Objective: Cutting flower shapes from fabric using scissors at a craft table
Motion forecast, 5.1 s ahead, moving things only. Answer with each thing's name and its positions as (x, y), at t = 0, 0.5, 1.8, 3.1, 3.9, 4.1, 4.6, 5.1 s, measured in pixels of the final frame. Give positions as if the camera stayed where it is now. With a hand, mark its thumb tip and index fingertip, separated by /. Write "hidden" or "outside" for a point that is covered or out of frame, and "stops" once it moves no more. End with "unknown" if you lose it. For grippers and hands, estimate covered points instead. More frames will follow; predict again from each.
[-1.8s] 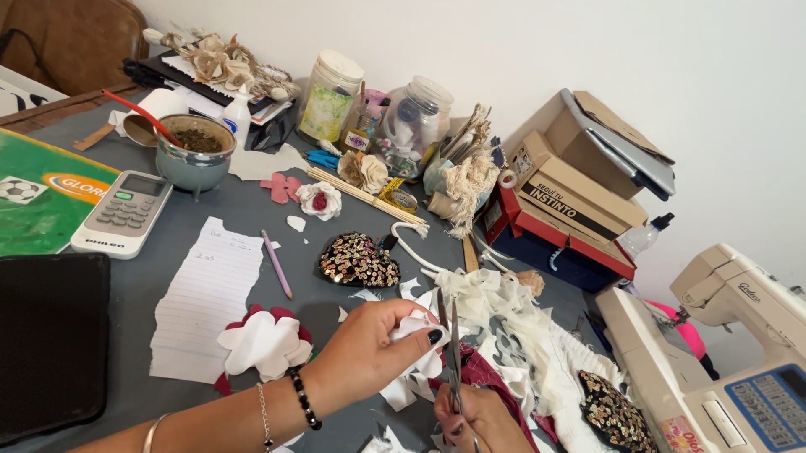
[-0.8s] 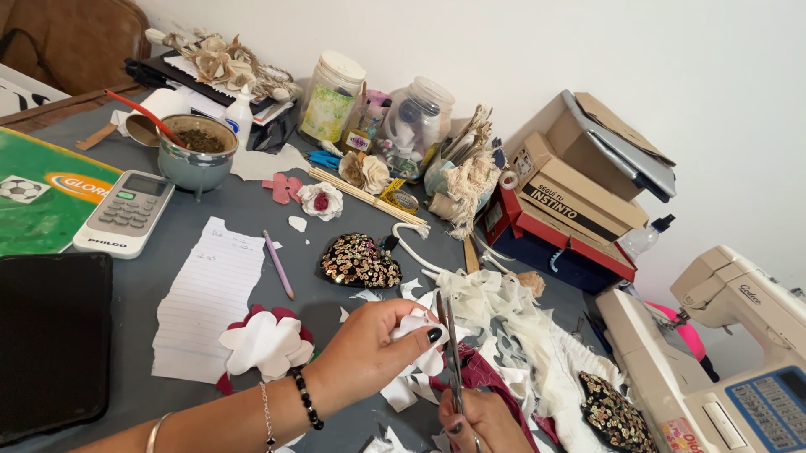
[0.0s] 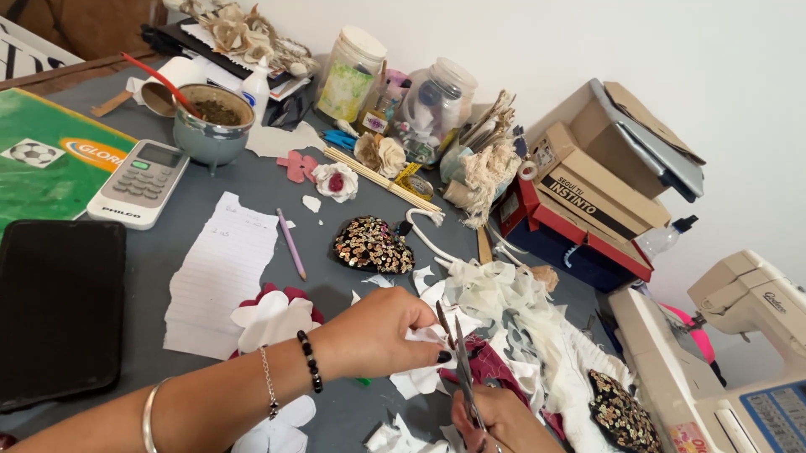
metal scissors: (462, 365) (456, 366) (513, 341) (526, 345) (466, 375) (439, 361) stops
white fabric flower cutout: (426, 342) (422, 337) (430, 376) (442, 389) (433, 330) (415, 335) (376, 375) (327, 302)
left hand: (441, 351)/(394, 330) (434, 351)/(396, 344) (458, 355)/(463, 361) (456, 373)/(463, 369) (436, 312)/(442, 308) (422, 308)/(421, 312) (374, 355)/(372, 358) (302, 278)/(306, 275)
right hand: (461, 416)/(472, 434) (458, 421)/(469, 434) (459, 380)/(464, 386) (483, 368)/(479, 363) (479, 387)/(472, 364) (477, 402)/(477, 381) (379, 444)/(389, 429) (363, 368)/(387, 379)

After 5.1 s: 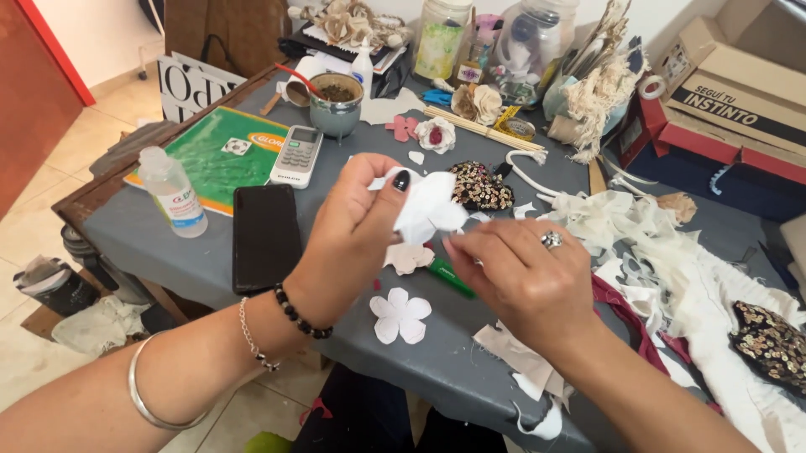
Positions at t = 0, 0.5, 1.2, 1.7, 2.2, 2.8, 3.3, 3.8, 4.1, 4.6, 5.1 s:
white fabric flower cutout: (424, 206) (409, 259) (397, 243) stops
frayed white fabric scraps: (526, 369) (526, 369) (550, 378) (536, 344) (548, 216) hidden hidden hidden hidden (532, 218) (532, 218)
white fabric piece: (545, 244) (545, 244) (545, 244) (545, 244) (545, 244) (574, 202) (578, 196) (618, 242) (637, 235) (636, 265) (587, 250)
left hand: (401, 179)/(406, 182) (411, 229)/(413, 236) (552, 405)/(584, 336) (550, 317)/(567, 325) (550, 201)/(569, 213) (575, 182)/(583, 186) (589, 171)/(598, 172) (609, 208)/(614, 208) (573, 184)/(594, 156) (611, 271)/(672, 208) (601, 243)/(608, 251)
right hand: (449, 241)/(466, 247) (570, 281)/(573, 272) (622, 260)/(622, 258) (712, 231)/(710, 232) (676, 241)/(674, 242) (681, 239)/(678, 242) (586, 327)/(581, 325) (634, 252)/(644, 254) (677, 238)/(669, 223) (657, 248)/(660, 222) (649, 248)/(649, 220)

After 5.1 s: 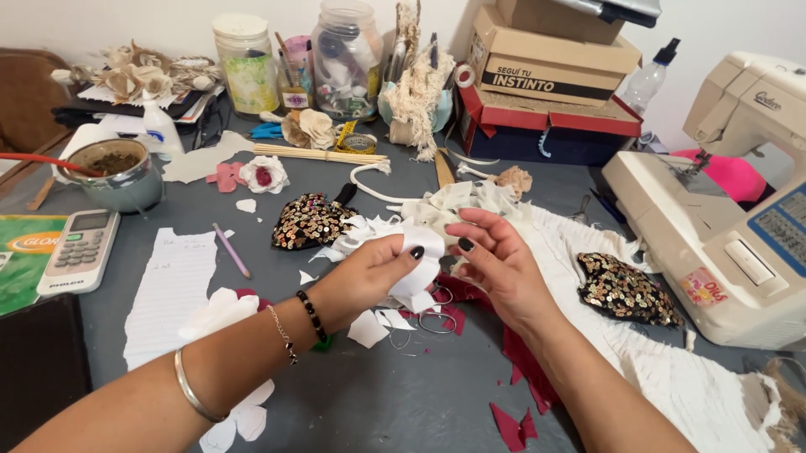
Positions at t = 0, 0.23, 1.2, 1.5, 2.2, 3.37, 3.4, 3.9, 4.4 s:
metal scissors: (422, 311) (422, 311) (396, 295) (494, 267) (507, 211) hidden hidden hidden (463, 381)
white fabric piece: (418, 264) (402, 256) (379, 179) (382, 177) (413, 240) (365, 331) (363, 332) (346, 331) (343, 346)
left hand: (421, 257)/(434, 260) (402, 243)/(418, 238) (364, 176)/(385, 148) (365, 189)/(385, 141) (384, 253)/(425, 218) (395, 426)/(347, 330) (394, 427)/(347, 332) (366, 420)/(331, 337) (341, 412)/(350, 356)
right hand: (466, 246)/(462, 217) (456, 261)/(447, 254) (479, 252)/(460, 234) (503, 289)/(523, 273) (440, 231)/(444, 238) unknown

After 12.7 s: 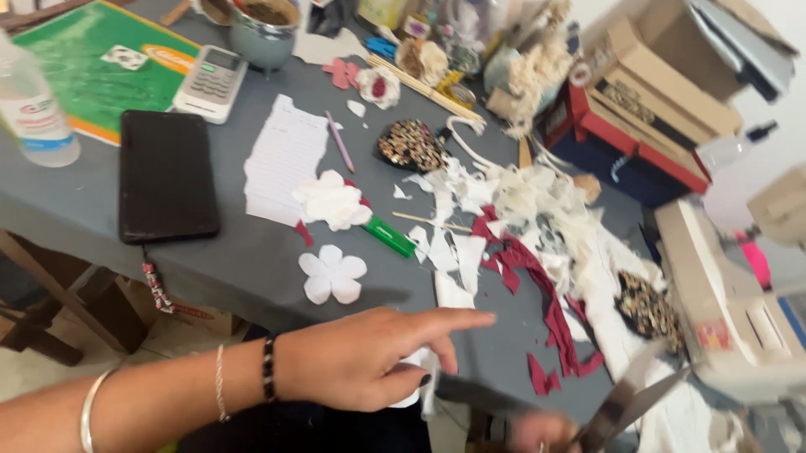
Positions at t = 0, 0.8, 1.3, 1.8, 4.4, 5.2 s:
metal scissors: (611, 415) (530, 400) (486, 403) (539, 440) hidden (458, 402)
white fabric piece: (416, 377) outside (418, 432) (470, 369) (474, 348) (454, 356)
left hand: (416, 372)/(489, 322) (434, 375)/(450, 362) (417, 430)/(423, 425) (478, 340)/(468, 353) (477, 337)/(479, 346) (463, 367)/(452, 332)
right hand: (542, 451)/(517, 389) (466, 446)/(458, 451) (438, 438)/(433, 452) outside unknown

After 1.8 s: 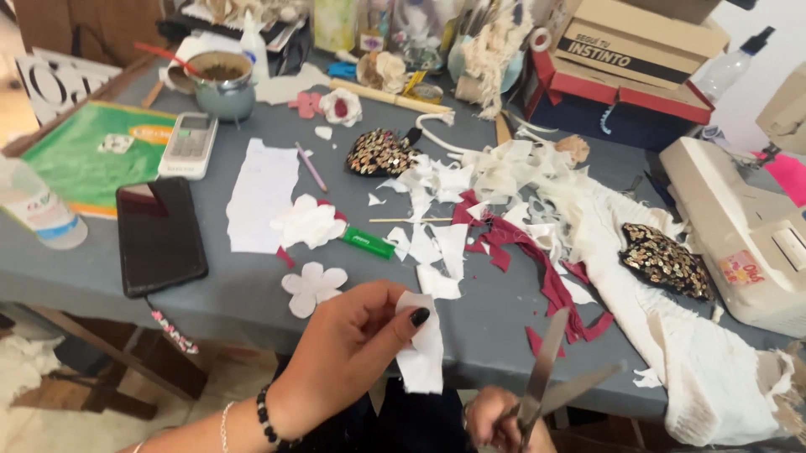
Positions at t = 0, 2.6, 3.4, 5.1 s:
metal scissors: (531, 403) hidden (462, 383) (500, 327)
white fabric piece: (419, 342) (436, 324) (423, 336) (448, 277)
left hand: (420, 314)/(419, 328) (435, 312)/(443, 321) (431, 344)/(421, 314) (451, 264)/(448, 228)

